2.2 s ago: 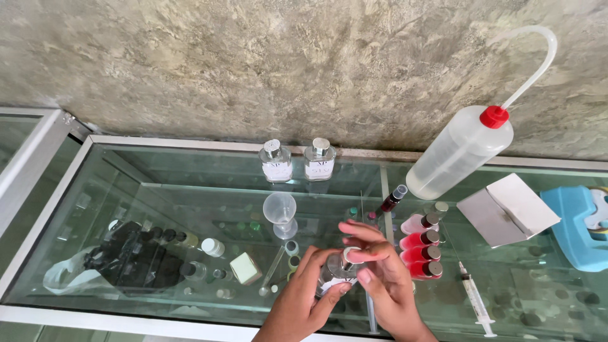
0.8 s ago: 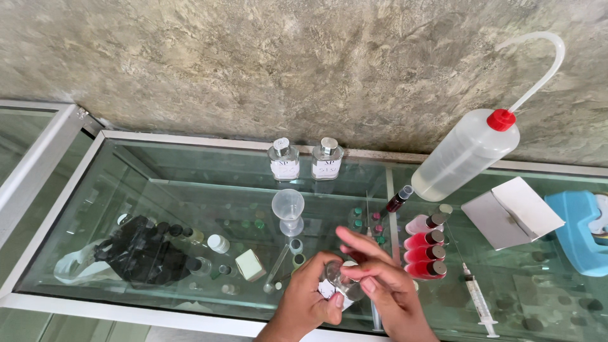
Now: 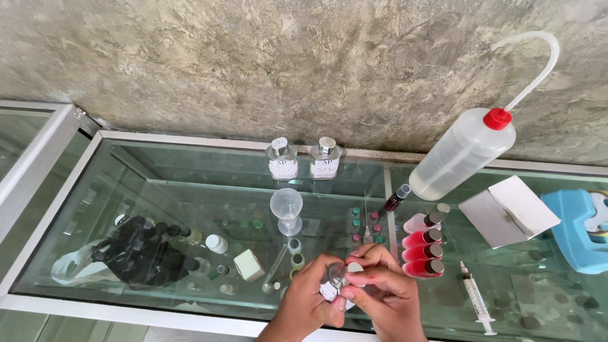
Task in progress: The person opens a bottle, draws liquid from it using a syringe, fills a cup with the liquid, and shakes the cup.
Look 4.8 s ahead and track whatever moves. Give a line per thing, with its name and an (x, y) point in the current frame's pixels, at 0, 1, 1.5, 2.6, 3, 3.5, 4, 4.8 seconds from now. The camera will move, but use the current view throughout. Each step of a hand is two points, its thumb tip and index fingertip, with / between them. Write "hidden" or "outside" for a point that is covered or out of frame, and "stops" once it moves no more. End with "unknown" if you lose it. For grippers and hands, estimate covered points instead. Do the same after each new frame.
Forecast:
glass perfume bottle with silver cap and white label: (339, 284) (336, 288) (339, 288) (344, 288) (342, 286) (341, 285) (343, 277) (350, 260)
left hand: (347, 296)/(343, 271) (339, 294)/(341, 279) (345, 299)/(347, 281) (344, 306)/(346, 280) (346, 303)/(345, 276) (349, 302)/(346, 275) (348, 282)/(343, 264) (348, 264)/(346, 242)
right hand: (344, 292)/(348, 278) (360, 285)/(330, 269) (337, 293)/(344, 274) (337, 295)/(368, 294) (344, 286)/(362, 284) (346, 287)/(359, 282) (362, 290)/(356, 253) unknown

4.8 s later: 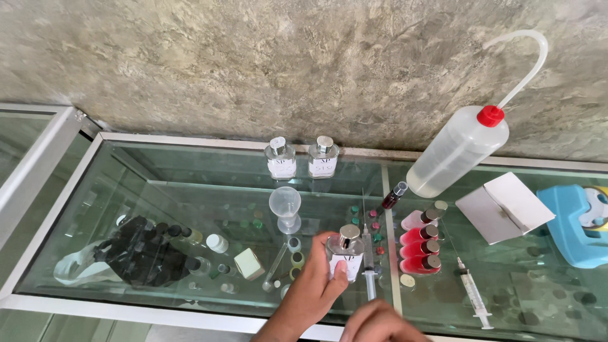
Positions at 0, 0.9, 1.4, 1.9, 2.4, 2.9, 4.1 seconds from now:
glass perfume bottle with silver cap and white label: (345, 256) (367, 163) stops
clear plastic measuring cup: (286, 209) (286, 209) (286, 209) (286, 209) (286, 209) (293, 215) (330, 251)
clear plastic syringe: (369, 263) (369, 263) (369, 263) (369, 263) (369, 263) (454, 214) (383, 192)
left hand: (343, 261)/(342, 240) (364, 169)/(362, 152) (367, 173)/(353, 148) (372, 196)/(342, 167) (287, 269)/(296, 262) (302, 231)/(301, 213) (331, 273)/(329, 240)

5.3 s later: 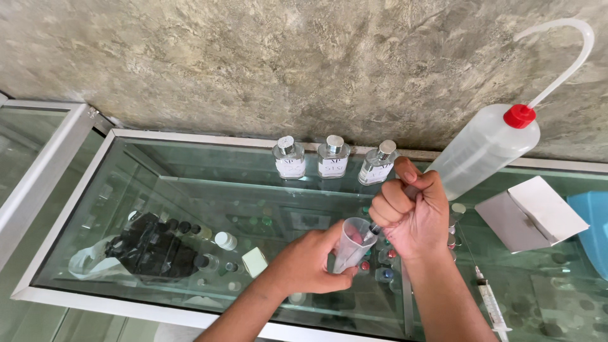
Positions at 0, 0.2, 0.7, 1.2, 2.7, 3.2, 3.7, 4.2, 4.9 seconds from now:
clear plastic measuring cup: (351, 245) (353, 239) (345, 235) stops
clear plastic syringe: (394, 206) (395, 202) (374, 191) (377, 195) (399, 192) (401, 196) (404, 200) (401, 201) (396, 206)
left hand: (351, 275)/(356, 242) (349, 267)/(358, 235) (358, 249)/(345, 240) (354, 248)/(343, 237) (356, 254)/(340, 237) stops
right hand: (410, 182)/(410, 185) (414, 176)/(407, 183) (392, 171)/(380, 173) (399, 169)/(393, 174) (439, 164)/(402, 194) (460, 166)/(412, 203) (473, 168)/(428, 212) (453, 176)/(431, 205) (425, 184)/(421, 185)

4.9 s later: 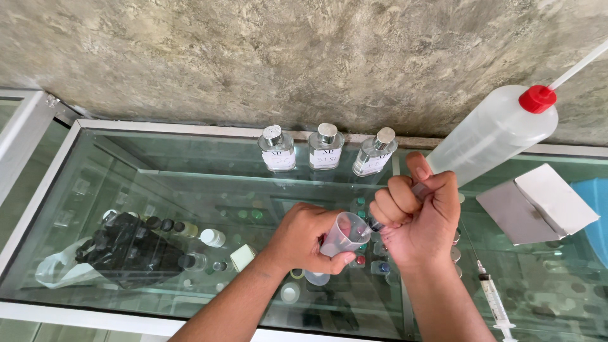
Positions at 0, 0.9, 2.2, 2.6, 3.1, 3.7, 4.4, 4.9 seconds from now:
clear plastic measuring cup: (340, 239) (346, 234) (351, 240) (351, 240) (348, 230) stops
clear plastic syringe: (399, 207) (379, 201) (381, 211) (385, 207) (384, 197) (391, 187) (403, 188) (405, 189)
left hand: (354, 255)/(338, 239) (359, 252)/(343, 228) outside (345, 273)/(333, 199) (352, 260)/(344, 231) stops
right hand: (428, 179)/(424, 180) (392, 191)/(373, 194) (393, 221)/(367, 226) (396, 212)/(370, 216) (395, 177)/(378, 177) (411, 160)/(398, 159) (437, 158)/(413, 187) (454, 161)/(414, 197)

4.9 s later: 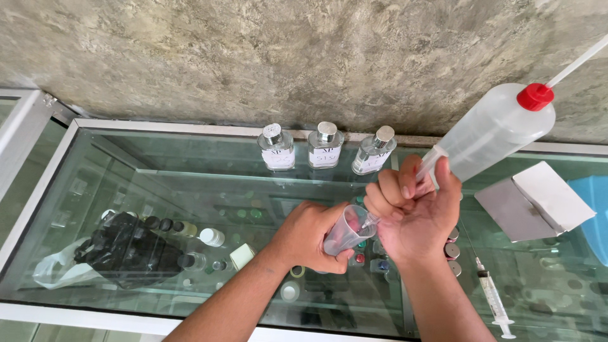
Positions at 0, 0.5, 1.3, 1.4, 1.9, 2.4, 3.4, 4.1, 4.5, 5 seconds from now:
clear plastic syringe: (405, 187) (410, 197) (397, 194) (394, 192) (389, 186) (396, 183) (396, 192) (410, 195) (416, 195) (399, 190)
left hand: (351, 259)/(341, 232) (351, 259)/(341, 230) (351, 256)/(342, 229) (350, 254)/(342, 227) (352, 258)/(341, 232) (354, 260)/(343, 232) (345, 257)/(352, 227) (350, 260)/(356, 232) (351, 260)/(355, 231) (348, 257)/(349, 230)
right hand: (454, 159)/(414, 196) (456, 164)/(426, 200) (435, 180)/(416, 178) (429, 177)/(410, 176) (409, 160)/(401, 162) (424, 155)/(406, 140) (432, 159)/(412, 152) (456, 156)/(433, 162) (467, 155)/(441, 167) (448, 153)/(415, 152)

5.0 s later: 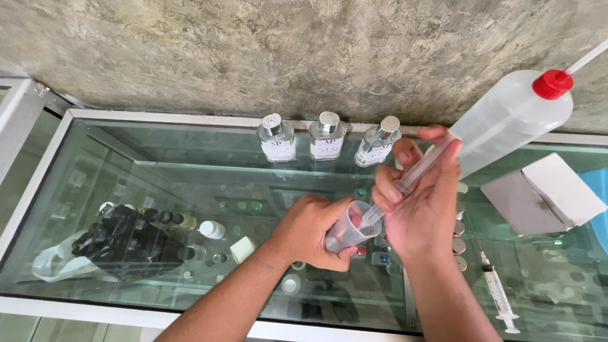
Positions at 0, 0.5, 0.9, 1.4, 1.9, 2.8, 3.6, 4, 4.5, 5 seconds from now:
clear plastic syringe: (405, 184) (413, 200) (413, 198) (407, 201) (401, 195) (392, 182) (405, 185) (397, 189) (402, 190) (406, 194)
right hand: (458, 145)/(421, 144) (491, 159)/(440, 183) (463, 170)/(439, 155) (430, 175)/(438, 154) (416, 170)/(431, 152) (410, 154)/(392, 150) (438, 150)/(417, 119) (424, 156)/(410, 145) (440, 147)/(422, 148) (449, 147)/(424, 137)

